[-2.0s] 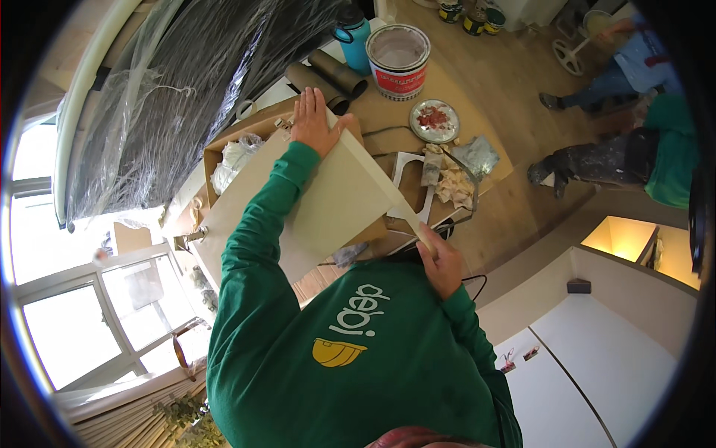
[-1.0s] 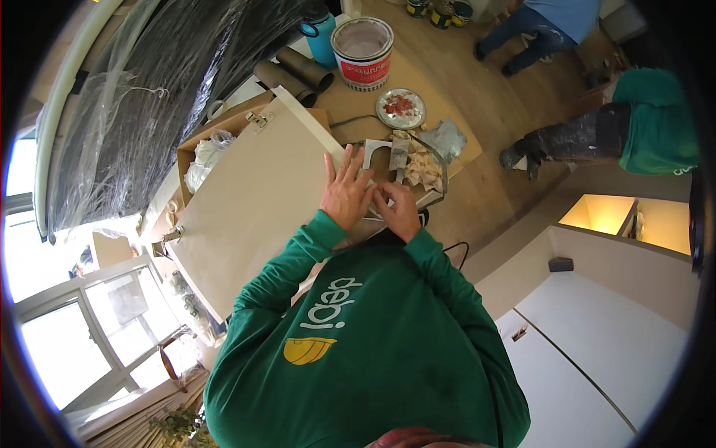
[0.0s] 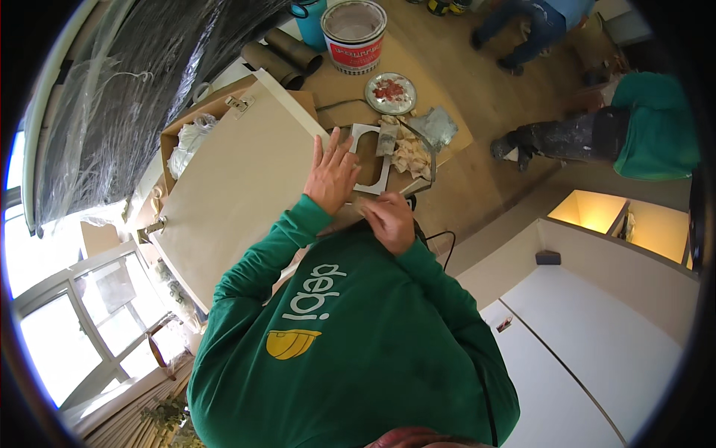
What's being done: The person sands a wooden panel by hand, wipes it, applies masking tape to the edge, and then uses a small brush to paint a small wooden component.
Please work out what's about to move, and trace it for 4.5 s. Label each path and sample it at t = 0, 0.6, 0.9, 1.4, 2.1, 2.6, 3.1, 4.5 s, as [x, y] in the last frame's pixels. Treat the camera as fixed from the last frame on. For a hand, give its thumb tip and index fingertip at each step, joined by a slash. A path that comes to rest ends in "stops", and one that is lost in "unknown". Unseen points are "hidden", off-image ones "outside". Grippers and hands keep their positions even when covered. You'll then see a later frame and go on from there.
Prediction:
masking tape roll: hidden [480, 175] [487, 141] [446, 120] hidden hidden hidden hidden
thin red paintbrush: hidden hidden hidden hidden [159, 239] [159, 239] [159, 239] [138, 290]
small square paint container: hidden hidden hidden hidden [143, 238] [143, 238] [143, 238] [146, 257]
left hand: [359, 172]/[353, 159] [284, 82]/[259, 72] [282, 85]/[252, 69] [335, 297]/[319, 304] [387, 305]/[387, 306] [319, 344]/[320, 341] [225, 365]/[227, 359] [142, 269]/[142, 259]
right hand: [370, 210]/[368, 198] [481, 178]/[491, 153] [481, 146]/[486, 115] [436, 134]/[429, 111] [406, 131]/[404, 111] [213, 277]/[202, 273] [179, 300]/[177, 295] [147, 296]/[140, 287]

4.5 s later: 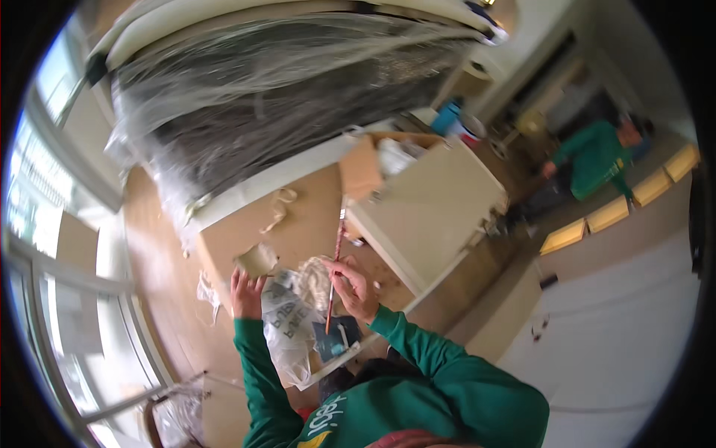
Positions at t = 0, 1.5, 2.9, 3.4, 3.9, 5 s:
thin red paintbrush: [336, 260] [580, 251] [593, 221] [589, 219] [590, 217] [581, 221]
small square paint container: [256, 261] [547, 234] [563, 212] [562, 206] [563, 207] [552, 208]
left hand: [242, 276]/[240, 265] [545, 218]/[551, 224] [563, 201]/[564, 203] [560, 194]/[563, 197] [561, 194]/[565, 198] [551, 198]/[556, 200]
right hand: [337, 277]/[326, 263] [571, 251]/[571, 246] [584, 219]/[583, 216] [581, 218]/[579, 216] [582, 215]/[580, 212] [576, 220]/[578, 214]

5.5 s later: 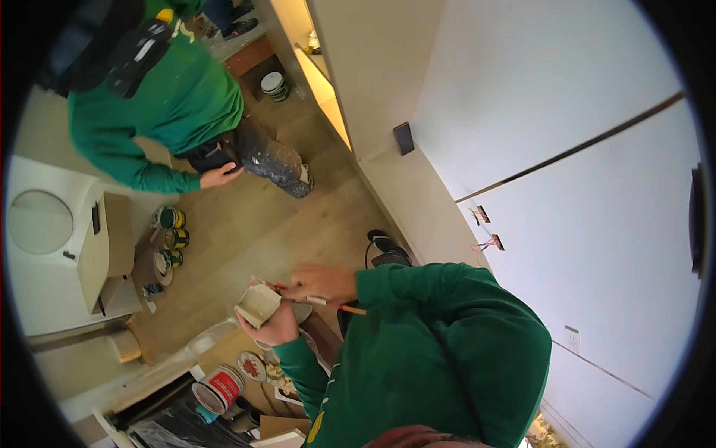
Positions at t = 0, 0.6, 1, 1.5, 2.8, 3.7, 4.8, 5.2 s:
thin red paintbrush: [311, 298] [287, 320] [303, 317] [287, 319] [273, 316] [278, 330] [311, 360] [295, 364]
small square paint container: [257, 304] [258, 312] [272, 314] [252, 320] [241, 311] [246, 331] [271, 367] [259, 366]
black smartphone: [404, 138] [407, 138] [401, 133] [352, 145] [353, 115] [342, 113] [324, 111] [333, 105]
left hand: [239, 313]/[245, 286] [240, 321]/[245, 303] [253, 329]/[256, 304] [239, 335]/[233, 315] [228, 323]/[227, 305] [237, 347]/[229, 325] [267, 385]/[257, 367] [251, 380]/[246, 357]
right hand: [301, 300]/[288, 299] [393, 150]/[417, 138] [391, 139]/[409, 132] [353, 144]/[350, 148] [350, 140]/[347, 116] [350, 122]/[341, 110] [339, 118]/[324, 103] [349, 113]/[333, 96]

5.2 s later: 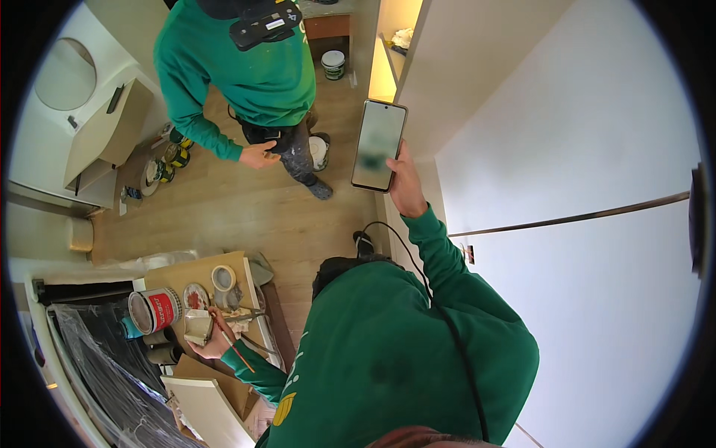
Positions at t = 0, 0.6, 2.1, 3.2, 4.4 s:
small square paint container: [198, 326] [195, 327] [194, 325] [203, 350] [201, 339]
black smartphone: [378, 146] [384, 136] [344, 132] [270, 108] [284, 64]
left hand: [186, 336]/[190, 311] [185, 338]/[186, 311] [184, 339]/[182, 317] [195, 366]/[191, 348] [191, 354]/[188, 335]
right hand: [389, 161]/[384, 131] [396, 153]/[391, 121] [364, 123]/[336, 118] [250, 121]/[286, 93] [265, 88]/[309, 62]

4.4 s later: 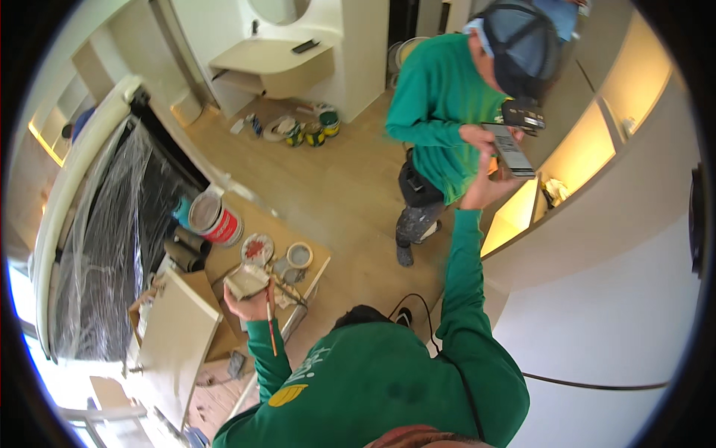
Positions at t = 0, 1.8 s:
thin red paintbrush: [270, 315] [380, 101]
small square paint container: [246, 281] [326, 87]
left hand: [226, 283]/[238, 267] [316, 81]/[330, 84]
right hand: [487, 155]/[520, 162] [377, 97]/[379, 99]

